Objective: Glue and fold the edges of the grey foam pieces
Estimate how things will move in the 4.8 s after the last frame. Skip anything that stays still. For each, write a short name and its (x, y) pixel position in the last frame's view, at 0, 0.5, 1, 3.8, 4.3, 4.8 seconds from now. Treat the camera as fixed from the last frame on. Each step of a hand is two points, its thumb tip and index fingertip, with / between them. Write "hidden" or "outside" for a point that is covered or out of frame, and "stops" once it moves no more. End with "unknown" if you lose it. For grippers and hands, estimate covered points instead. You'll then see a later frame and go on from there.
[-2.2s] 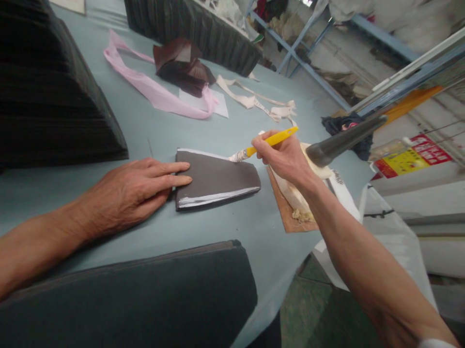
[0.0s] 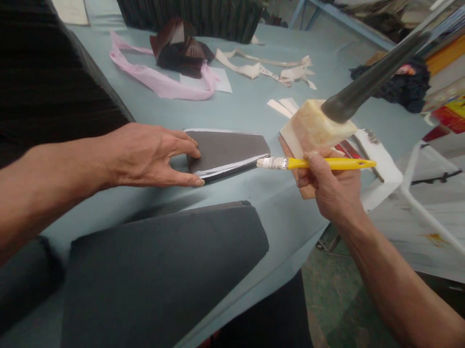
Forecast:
yellow-handled glue brush: (314, 163) (348, 186) (381, 210) hidden hidden (464, 319)
right hand: (304, 151)/(306, 163) (337, 173)/(333, 186) (368, 195)/(365, 206) unknown

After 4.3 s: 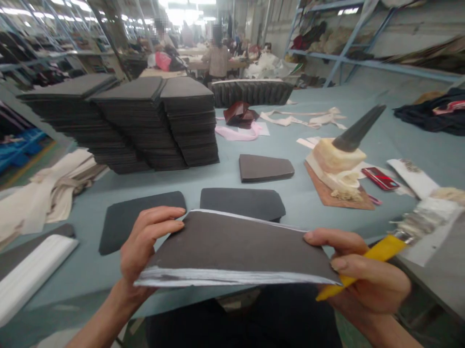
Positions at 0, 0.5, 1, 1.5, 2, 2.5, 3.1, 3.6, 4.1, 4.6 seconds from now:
yellow-handled glue brush: (392, 244) (333, 194) (305, 189) (307, 192) (303, 196) stops
grey tapered foam piece: (236, 249) (234, 188) (235, 192) (245, 201) (242, 205) stops
left hand: (178, 239)/(179, 231) (199, 205)/(173, 186) (202, 202)/(187, 185) (207, 210)/(206, 210) (209, 211)/(208, 214) (210, 211)/(211, 212) (211, 211)/(213, 213) (212, 211)/(211, 212) stops
right hand: (310, 262)/(322, 275) (289, 190)/(316, 187) (275, 191)/(292, 187) (279, 196)/(297, 191) (275, 199)/(294, 195) stops

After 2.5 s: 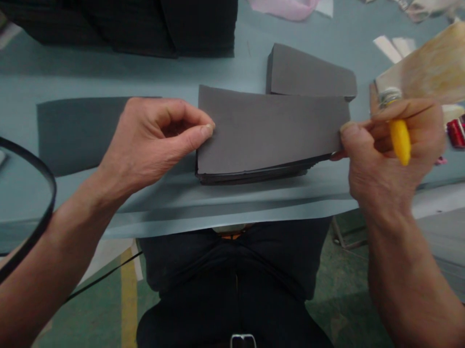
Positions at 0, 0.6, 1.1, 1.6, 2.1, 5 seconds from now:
yellow-handled glue brush: (397, 127) (393, 129) (394, 129) (394, 126) (388, 124) (370, 129)
grey tapered foam piece: (270, 129) (268, 131) (265, 131) (264, 132) (262, 131) (253, 139)
right hand: (334, 126)/(367, 123) (336, 126)/(364, 126) (335, 126)/(366, 128) (335, 130)/(367, 129) (329, 128)/(361, 128) (322, 145)/(335, 136)

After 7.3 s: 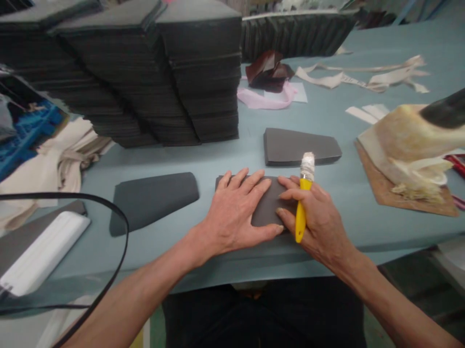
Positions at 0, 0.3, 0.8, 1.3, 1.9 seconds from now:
dark tapered fabric piece: (153, 200) (153, 200) (143, 200) (144, 201) (150, 196)
left hand: (280, 227)/(270, 182) (280, 220)/(268, 179) (173, 203)/(169, 194) (169, 199)/(170, 197) (172, 198)/(171, 196)

